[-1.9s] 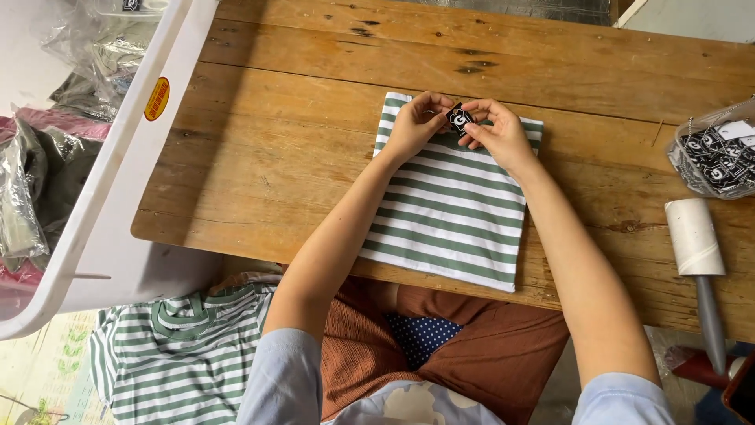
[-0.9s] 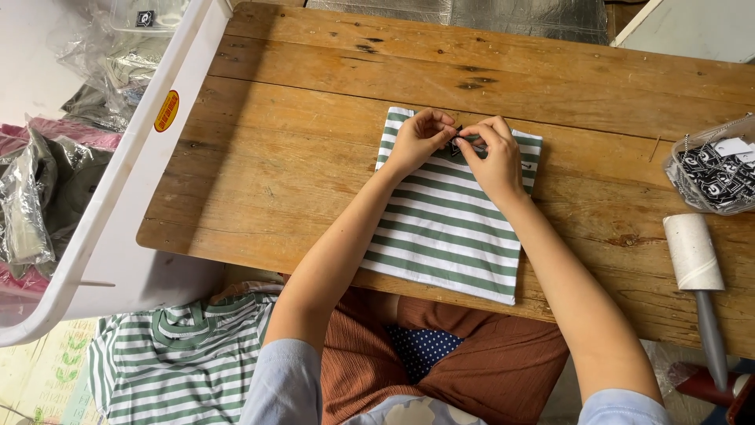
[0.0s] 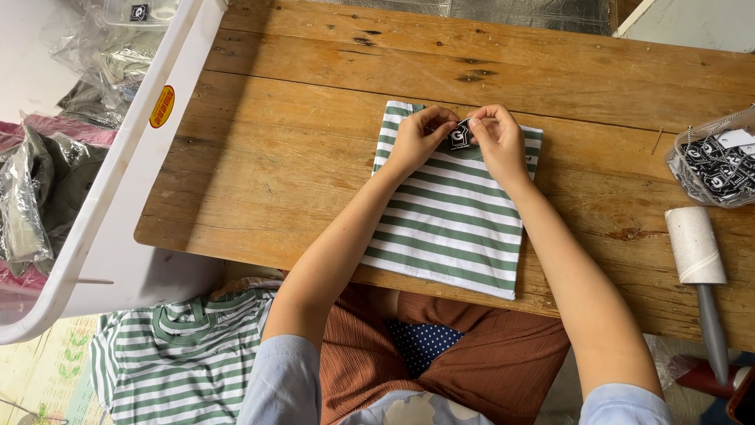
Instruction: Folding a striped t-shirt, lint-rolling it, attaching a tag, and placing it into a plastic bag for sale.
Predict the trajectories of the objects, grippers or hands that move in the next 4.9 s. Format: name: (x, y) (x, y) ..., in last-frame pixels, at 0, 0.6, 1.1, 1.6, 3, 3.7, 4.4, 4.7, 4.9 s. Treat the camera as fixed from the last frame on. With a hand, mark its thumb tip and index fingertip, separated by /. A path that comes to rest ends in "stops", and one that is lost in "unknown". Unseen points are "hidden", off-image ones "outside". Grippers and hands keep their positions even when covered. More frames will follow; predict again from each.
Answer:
left hand: (453, 125)/(455, 122) (450, 139)/(457, 135) (448, 151)/(460, 143) (454, 138)/(460, 137) (456, 139)/(456, 131) (458, 131)/(454, 130) (455, 123)/(456, 126) stops
right hand: (472, 121)/(474, 119) (498, 126)/(495, 117) (511, 165)/(505, 158) (468, 129)/(468, 123) (467, 130)/(466, 121) (462, 137)/(464, 131) (476, 120)/(471, 120) (468, 129)/(469, 128) (469, 128)/(469, 126)

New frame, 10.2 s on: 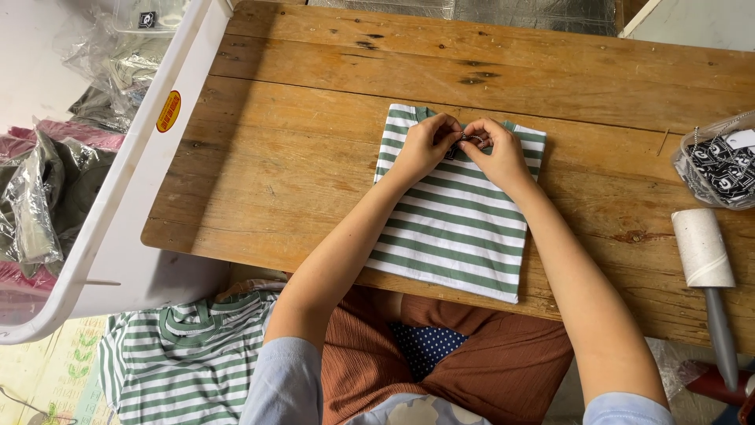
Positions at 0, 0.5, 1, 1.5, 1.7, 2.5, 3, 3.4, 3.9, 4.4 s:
black hang tag with ball chain: (453, 150) (451, 149) (449, 149) (450, 147) (451, 147) (443, 178) (447, 157) stops
clear plastic bag: hidden hidden hidden hidden hidden hidden hidden hidden (674, 399) (637, 385)
left hand: (459, 136)/(457, 134) (459, 136)/(457, 134) (457, 135)/(455, 135) (453, 135)/(450, 133) (458, 159)/(453, 134) (451, 192)/(438, 118) (464, 171)/(436, 112) (468, 165)/(435, 105) (462, 157)/(434, 99) (461, 148)/(434, 102)
right hand: (462, 145)/(465, 134) (465, 138)/(466, 131) (469, 130)/(468, 131) (482, 131)/(482, 131) (484, 133)/(483, 125) (481, 142)/(492, 118) (484, 136)/(495, 108) (466, 219)/(480, 179) (597, 368)/(598, 351) (590, 414)/(589, 401)

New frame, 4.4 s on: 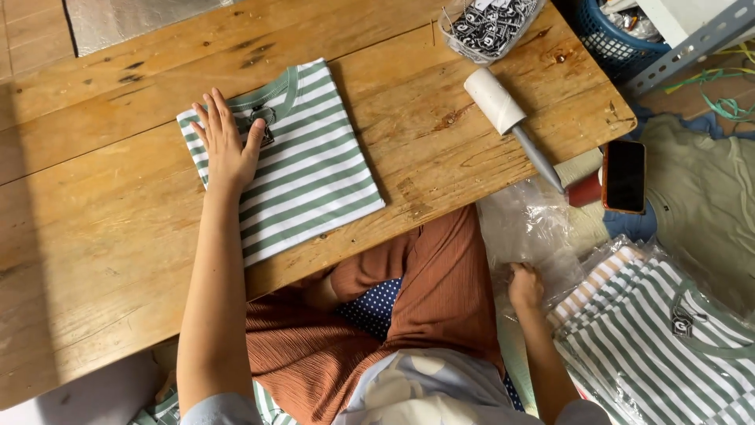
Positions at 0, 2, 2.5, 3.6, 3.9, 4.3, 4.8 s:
folded green-and-white striped t-shirt: (287, 163) (287, 163) (287, 163) (275, 160) (316, 148) (326, 180) (326, 171)
black hang tag with ball chain: (263, 136) (263, 136) (263, 136) (263, 136) (312, 117) (336, 153) hidden
clear plastic bag: (531, 230) (633, 222) (529, 178) outside (44, 182) (91, 193) (83, 201)
left hand: (264, 119)/(215, 89) (506, 236)/(508, 234) (324, 197)/(409, 138) outside (152, 169)/(149, 123) (212, 170)/(203, 148) (200, 190)/(207, 171)

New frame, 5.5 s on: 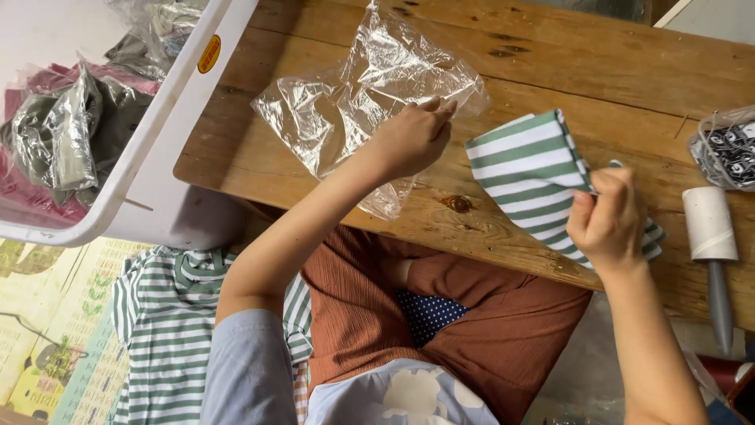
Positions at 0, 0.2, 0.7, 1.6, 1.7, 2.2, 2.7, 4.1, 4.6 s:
folded green-and-white striped t-shirt: (557, 189) (560, 188) (587, 217) (535, 203) (545, 188) (536, 186) (536, 182) (509, 190) (505, 197)
clear plastic bag: (368, 106) (391, 110) (443, 127) (441, 114) (456, 100) (499, 82) (513, 84) (510, 90) (500, 88)
left hand: (450, 123)/(435, 128) (481, 114)/(462, 121) (557, 125)/(548, 102) (540, 165)/(547, 137) (537, 163)/(548, 138) (485, 145)/(469, 95) (480, 170)/(460, 119) (442, 158)/(431, 112) (441, 173)/(448, 124)
right hand: (576, 178)/(581, 177) (580, 185)/(588, 182) (561, 185)/(559, 179) (513, 244)/(523, 205) (505, 225)/(523, 188) (480, 203)/(518, 169) (476, 198)/(518, 167) (602, 185)/(596, 173) outside/(559, 34)

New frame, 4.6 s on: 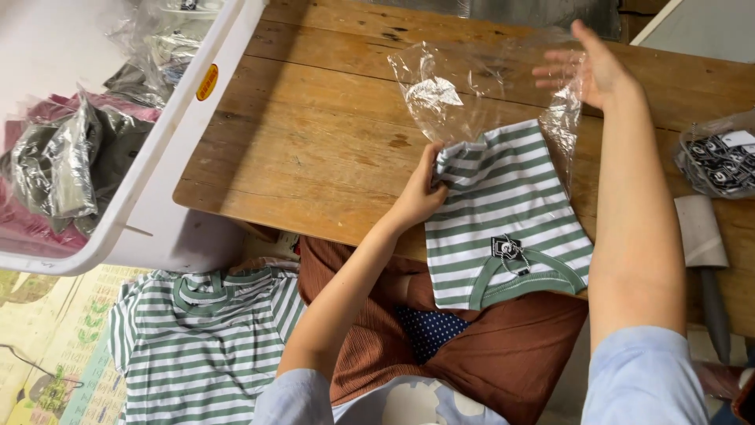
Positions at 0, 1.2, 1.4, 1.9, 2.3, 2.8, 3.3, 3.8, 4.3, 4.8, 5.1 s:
folded green-and-white striped t-shirt: (501, 213) (499, 197) (492, 179) (471, 139) (445, 120) (412, 97) (388, 86) (445, 110) (464, 113) (449, 101) (441, 91)
black hang tag with ball chain: (505, 248) (500, 226) (492, 205) (481, 163) (456, 146) (435, 114) (411, 92) (472, 130) (472, 128) (459, 113) (455, 101)
clear plastic bag: (493, 109) (475, 117) (465, 105) (445, 101) (425, 104) (401, 96) (378, 85) (437, 106) (460, 112) (447, 103) (442, 94)
left hand: (438, 190)/(445, 142) (430, 158)/(406, 134) (429, 157)/(405, 134) (429, 156)/(401, 134) (426, 151)/(382, 125) (409, 157)/(371, 129) (403, 152)/(360, 131) (411, 157)/(374, 133) (424, 170)/(395, 138) (407, 159)/(375, 135) (411, 165)/(377, 133)
right hand: (588, 22)/(546, 58) (500, 259)/(514, 217) (495, 235)/(508, 196) (480, 186)/(491, 147) (462, 164)/(466, 125) (447, 124)/(437, 91) (419, 100)/(418, 71) (468, 145)/(492, 129) (460, 154)/(488, 129) (463, 146)/(484, 118) (463, 131)/(478, 103)

